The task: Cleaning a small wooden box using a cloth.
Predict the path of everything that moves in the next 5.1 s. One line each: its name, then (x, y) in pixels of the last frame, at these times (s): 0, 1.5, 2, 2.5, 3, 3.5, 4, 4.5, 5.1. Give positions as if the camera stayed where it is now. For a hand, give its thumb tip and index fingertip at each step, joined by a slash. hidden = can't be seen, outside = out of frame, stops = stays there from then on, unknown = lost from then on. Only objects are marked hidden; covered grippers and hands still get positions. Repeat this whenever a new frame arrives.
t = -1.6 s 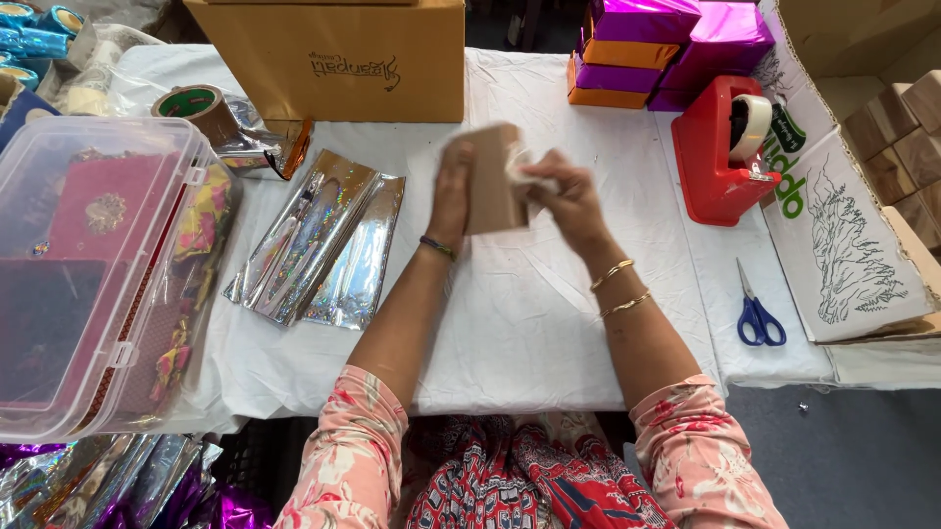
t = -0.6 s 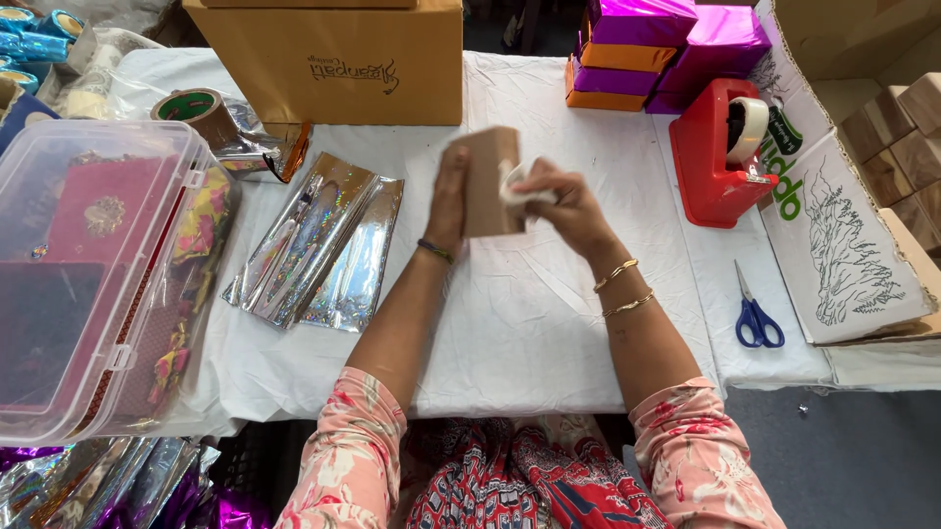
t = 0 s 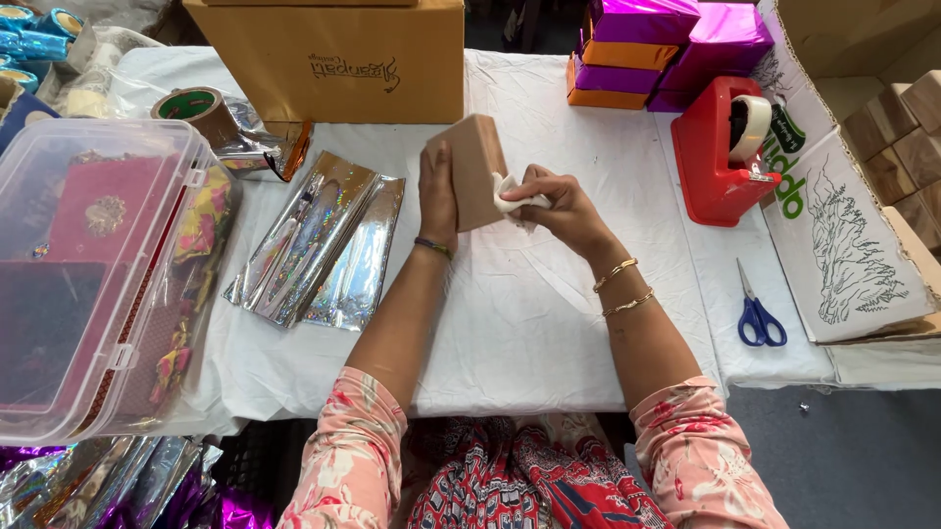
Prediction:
small wooden box: (470, 173) (493, 186) (493, 183) (491, 183) (473, 172) (479, 173) (497, 181) (475, 172) (488, 179)
white cloth: (512, 197) (529, 183) (524, 189) (525, 179) (512, 194) (511, 183) (510, 177) (492, 169) (515, 166)
left hand: (446, 145)/(455, 139) (473, 151)/(480, 146) (471, 153)/(482, 149) (468, 150)/(479, 145) (449, 146)/(462, 140) (451, 145)/(462, 136) (478, 152)/(493, 162) (464, 152)/(486, 148) (471, 152)/(501, 145)
right hand: (519, 209)/(512, 192) (527, 201)/(522, 187) (526, 208)/(520, 195) (528, 194)/(521, 180) (515, 207)/(511, 190) (511, 202)/(506, 188) (511, 197)/(507, 183) (511, 177)/(509, 160) (516, 184)/(513, 167)

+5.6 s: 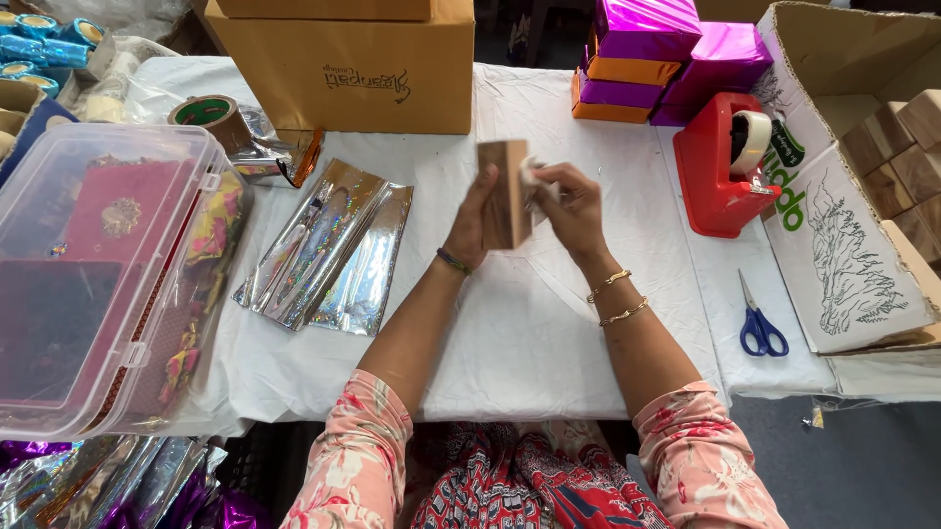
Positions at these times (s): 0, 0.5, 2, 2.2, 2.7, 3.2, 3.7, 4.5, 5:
small wooden box: (504, 194) (521, 205) (510, 200) (466, 178) (469, 178) (472, 175) (492, 188) (500, 195) (496, 198)
white cloth: (531, 176) (549, 172) (537, 175) (498, 200) (503, 200) (518, 182) (506, 192) (516, 173) (515, 173)
left hand: (484, 166)/(517, 159) (522, 183)/(534, 161) (512, 183)/(497, 154) (470, 165)/(460, 144) (469, 165)/(459, 141) (457, 158)/(468, 154) (477, 162)/(475, 161) stops
right hand: (529, 191)/(527, 177) (539, 187)/(540, 176) (524, 187)/(526, 177) (503, 212)/(502, 200) (512, 209)/(510, 195) (520, 196)/(519, 181) (516, 209)/(507, 191) (512, 199)/(504, 182) (512, 202)/(505, 185)

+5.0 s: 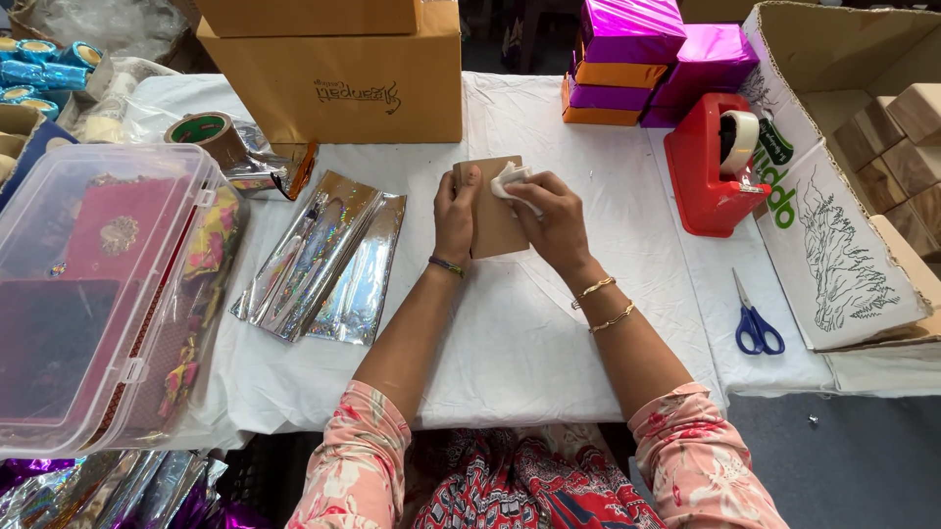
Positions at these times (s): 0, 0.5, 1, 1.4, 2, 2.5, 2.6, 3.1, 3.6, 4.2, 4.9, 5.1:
small wooden box: (493, 206) (493, 210) (502, 212) (478, 202) (462, 191) (476, 196) (496, 208) (496, 216) (504, 222) (494, 213) (463, 195) (501, 216)
white cloth: (510, 181) (510, 182) (523, 176) (492, 204) (509, 197) (515, 196) (532, 178) (528, 182) (544, 170) (511, 187) (489, 216) (525, 183)
left hand: (469, 167)/(475, 171) (468, 173)/(469, 177) (486, 174)/(482, 180) (457, 170)/(463, 174) (427, 163)/(442, 165) (444, 162)/(470, 159) (470, 167)/(494, 169) (477, 172)/(494, 180) (489, 175)/(506, 183) (482, 172)/(498, 172) (430, 159)/(458, 143) (475, 172)/(499, 156)
right hand: (509, 210)/(501, 193) (511, 207)/(503, 189) (519, 199)/(512, 182) (501, 226)/(492, 211) (517, 208)/(508, 198) (517, 208)/(512, 196) (526, 196)/(523, 185) (522, 201)/(520, 190) (535, 192)/(534, 183) (514, 206)/(511, 197) (494, 228)/(488, 218) (517, 202)/(515, 191)

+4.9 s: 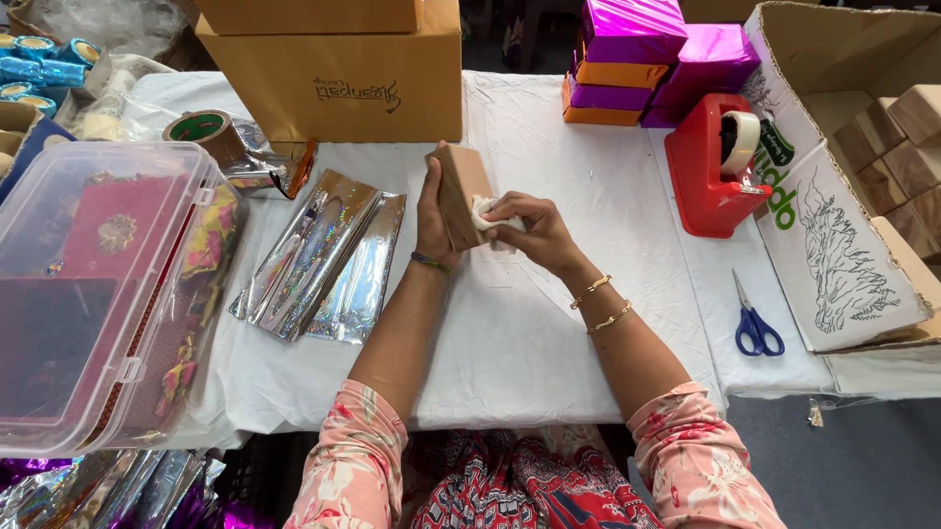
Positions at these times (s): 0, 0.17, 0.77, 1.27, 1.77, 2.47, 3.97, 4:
small wooden box: (462, 195) (500, 216) (507, 220) (510, 222) (496, 215) (494, 209) (499, 225) (503, 228)
white cloth: (488, 216) (524, 183) (532, 176) (527, 180) (508, 194) (528, 173) (496, 185) (505, 181)
left hand: (429, 160)/(457, 144) (474, 172)/(498, 156) (481, 175)/(504, 161) (485, 176)/(512, 162) (467, 169)/(495, 151) (459, 164)/(485, 140) (473, 177)/(504, 164) (482, 180)/(512, 168)
right hand: (493, 228)/(487, 218) (516, 201)/(514, 191) (520, 195)/(520, 185) (516, 199)/(516, 187) (506, 212)/(503, 200) (517, 195)/(516, 184) (495, 210)/(491, 195) (503, 200)/(501, 186)

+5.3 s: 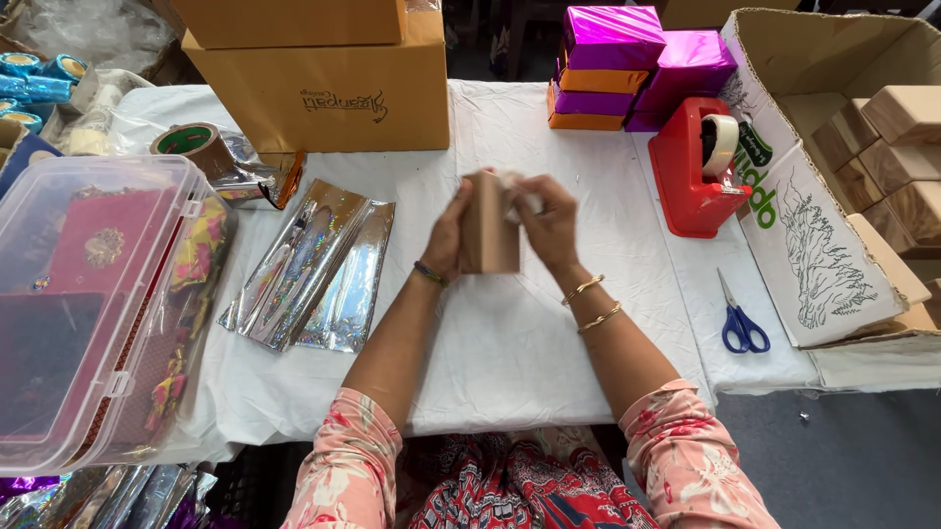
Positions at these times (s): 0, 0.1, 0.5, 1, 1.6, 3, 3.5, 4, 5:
small wooden box: (490, 223) (457, 206) (483, 223) (495, 229) (466, 206) (454, 203) (465, 208) (470, 208) (510, 193)
white cloth: (515, 190) (467, 216) (504, 181) (506, 189) (479, 213) (493, 211) (498, 206) (537, 170) (543, 169)
left hand: (457, 180)/(488, 170) (425, 174)/(461, 166) (455, 180)/(483, 168) (486, 201)/(483, 172) (455, 182)/(459, 183) (436, 173)/(440, 163) (442, 173)/(458, 164) (449, 178)/(438, 166) (508, 217)/(490, 180)
right hand: (506, 200)/(503, 189) (481, 225)/(474, 212) (503, 199)/(499, 184) (502, 201)/(499, 188) (480, 229)/(476, 215) (498, 220)/(493, 209) (503, 218)/(496, 206) (542, 170)/(539, 161) (535, 177)/(535, 165)

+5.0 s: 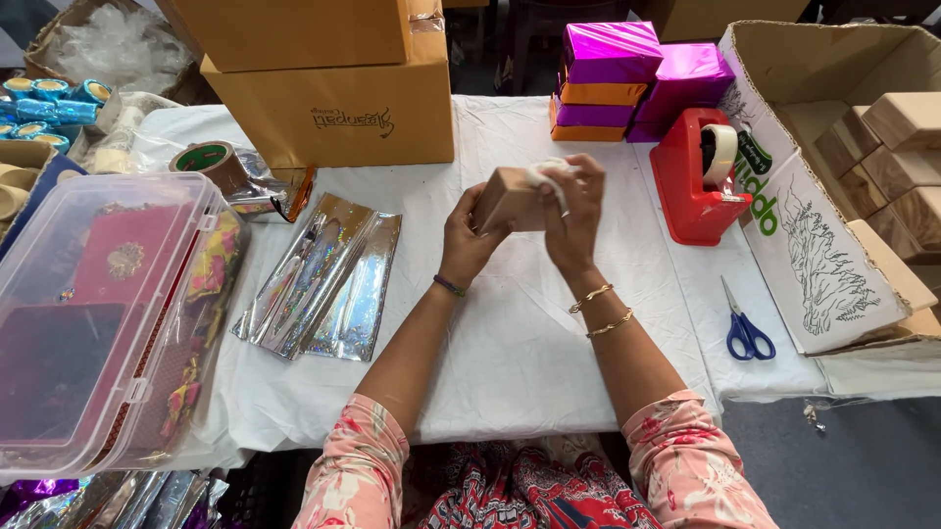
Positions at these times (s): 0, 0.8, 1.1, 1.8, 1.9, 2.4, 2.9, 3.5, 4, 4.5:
white cloth: (550, 176) (490, 216) (544, 197) (482, 215) (525, 200) (529, 195) (536, 193) stops
left hand: (516, 224)/(498, 188) (508, 236)/(501, 210) (515, 241)/(504, 212) (504, 234)/(497, 218) (510, 237)/(500, 214) stops
right hand: (542, 183)/(542, 173) (505, 222)/(503, 202) (526, 197)/(530, 190) (486, 218)/(488, 204) (511, 203)/(512, 190) (515, 198)/(516, 187) (518, 200)/(521, 190) (531, 192)/(536, 183) (524, 194)/(529, 186) (524, 193)/(527, 183)

